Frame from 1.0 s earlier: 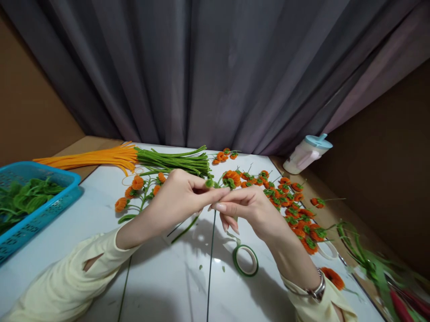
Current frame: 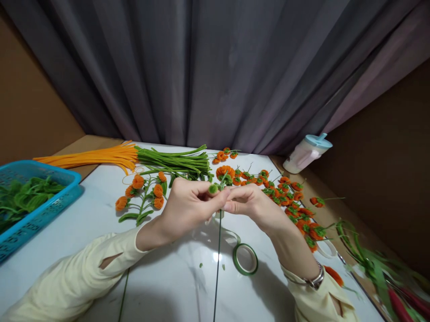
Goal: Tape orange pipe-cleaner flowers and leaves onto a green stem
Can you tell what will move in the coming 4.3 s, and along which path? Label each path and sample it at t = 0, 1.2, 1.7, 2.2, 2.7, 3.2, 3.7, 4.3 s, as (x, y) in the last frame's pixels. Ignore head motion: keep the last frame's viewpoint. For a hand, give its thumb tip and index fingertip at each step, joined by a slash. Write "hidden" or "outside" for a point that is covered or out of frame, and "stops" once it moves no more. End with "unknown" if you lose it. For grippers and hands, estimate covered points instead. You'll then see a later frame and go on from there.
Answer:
left hand: (227, 191)/(213, 214) (241, 188)/(219, 208) (225, 192)/(212, 213) (226, 197)/(205, 217) (240, 209)/(206, 219) (202, 187)/(216, 169) (210, 191)/(207, 197) (212, 194)/(208, 202)
right hand: (220, 206)/(218, 210) (224, 203)/(226, 212) (222, 201)/(226, 221) (221, 207)/(228, 232) (224, 215)/(227, 228) (217, 210)/(218, 220) (217, 210)/(221, 225) (214, 210)/(218, 225)

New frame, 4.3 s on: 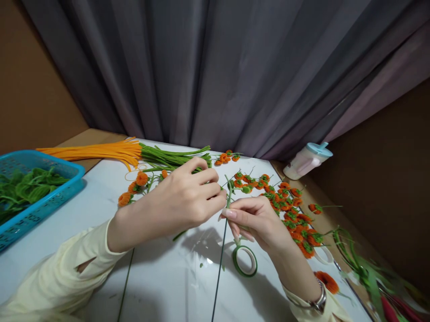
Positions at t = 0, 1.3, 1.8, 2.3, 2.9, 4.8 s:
left hand: (222, 195)/(216, 203) (160, 146)/(157, 150) unknown
right hand: (223, 212)/(226, 226) (223, 212)/(221, 222) (219, 211)/(216, 219) stops

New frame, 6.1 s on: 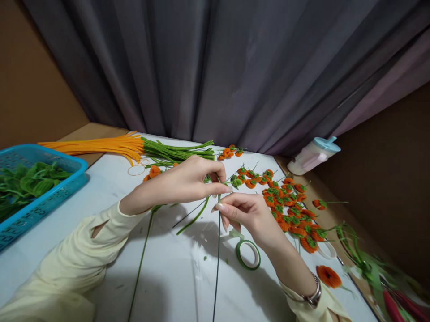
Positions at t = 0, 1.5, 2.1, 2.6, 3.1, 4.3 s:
green wire stem with orange flower and leaves: (220, 206) (221, 211) (246, 233) (257, 240) (262, 230) (232, 211)
left hand: (228, 189)/(219, 189) (205, 146)/(203, 148) (253, 190)/(255, 189) (278, 217)/(279, 225) (232, 213)/(227, 228) (208, 219)/(221, 224)
right hand: (216, 205)/(215, 216) (219, 211)/(216, 222) (233, 233)/(257, 243) (247, 244)/(271, 252) (266, 238)/(254, 234) (231, 212)/(232, 218)

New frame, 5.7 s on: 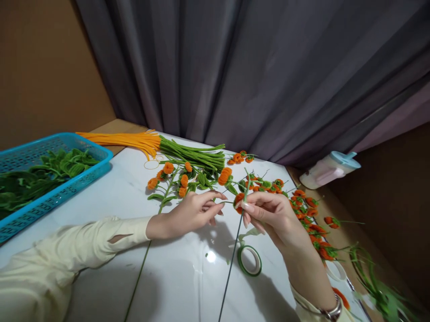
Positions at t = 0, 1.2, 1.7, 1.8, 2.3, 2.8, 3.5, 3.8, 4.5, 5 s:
green wire stem with orange flower and leaves: (243, 206) (266, 227) (250, 230) (254, 232) (262, 233) (262, 221) (240, 205) (238, 201) (243, 204) (241, 206)
orange pipe-cleaner flower head: (239, 201) hidden (258, 197) (263, 198) hidden hidden hidden hidden hidden hidden
right hand: (241, 205)/(242, 212) (268, 238)/(254, 229) (237, 232)/(249, 236) (245, 233)/(250, 238) (255, 235)/(257, 239) (261, 221)/(253, 231) (242, 209)/(235, 216) (286, 201)/(286, 209) (260, 189)/(259, 197) (268, 208)/(268, 218)

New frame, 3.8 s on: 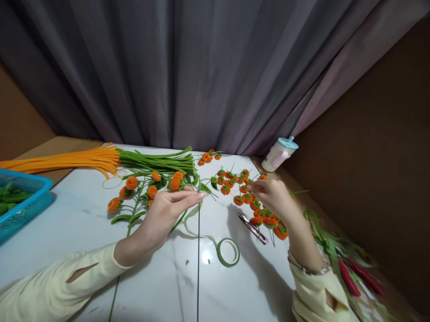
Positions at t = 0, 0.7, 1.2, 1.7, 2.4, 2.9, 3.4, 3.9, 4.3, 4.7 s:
small pink thread snips: (253, 229) (253, 229) (253, 229) (248, 220) (240, 199) (239, 199) (238, 197) stops
left hand: (206, 195)/(205, 203) (213, 200)/(211, 209) (213, 199)/(215, 209) (209, 197)/(216, 204) (210, 197)/(216, 204) (211, 197)/(216, 205) (210, 197)/(216, 204) (209, 197)/(214, 209) (211, 198)/(216, 205) (212, 197)/(217, 204)
right hand: (248, 188)/(250, 195) (218, 184)/(221, 191) (232, 199)/(234, 208) (255, 223)/(250, 231) (239, 192)/(230, 204) (230, 188)/(226, 200) (228, 186)/(224, 199) (228, 187)/(226, 199) (227, 187)/(228, 199) (227, 187)/(233, 199)

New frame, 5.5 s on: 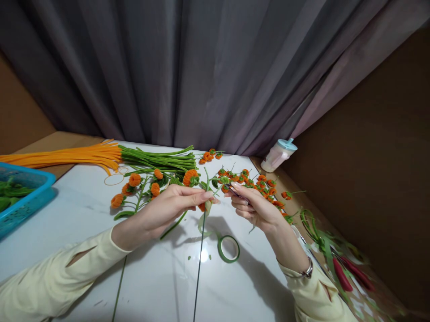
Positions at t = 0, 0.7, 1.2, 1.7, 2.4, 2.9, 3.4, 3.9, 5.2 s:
green wire stem with orange flower and leaves: (206, 201) (205, 201) (206, 200) (206, 201) (205, 199) (203, 198) (201, 194) (199, 194) (202, 197)
small pink thread snips: (241, 195) (239, 194) (241, 191) (259, 223) (261, 243) (248, 242) stops
orange pipe-cleaner flower head: (202, 207) (202, 206) (202, 205) (202, 206) (201, 204) (199, 204) (211, 188) (251, 169) (223, 182)
left hand: (217, 195)/(215, 210) (214, 193)/(217, 207) (214, 193)/(218, 206) (214, 194)/(217, 205) (212, 193)/(218, 196) (209, 192)/(216, 202) (208, 192)/(214, 198) (206, 188)/(209, 195) (209, 191)/(214, 190)
right hand: (233, 185)/(230, 197) (232, 184)/(231, 196) (235, 182)/(235, 194) (249, 211)/(251, 222) (257, 247)/(264, 232) (236, 205)/(227, 187) (222, 188)/(214, 193) (236, 177)/(239, 176) (213, 190)/(216, 179)

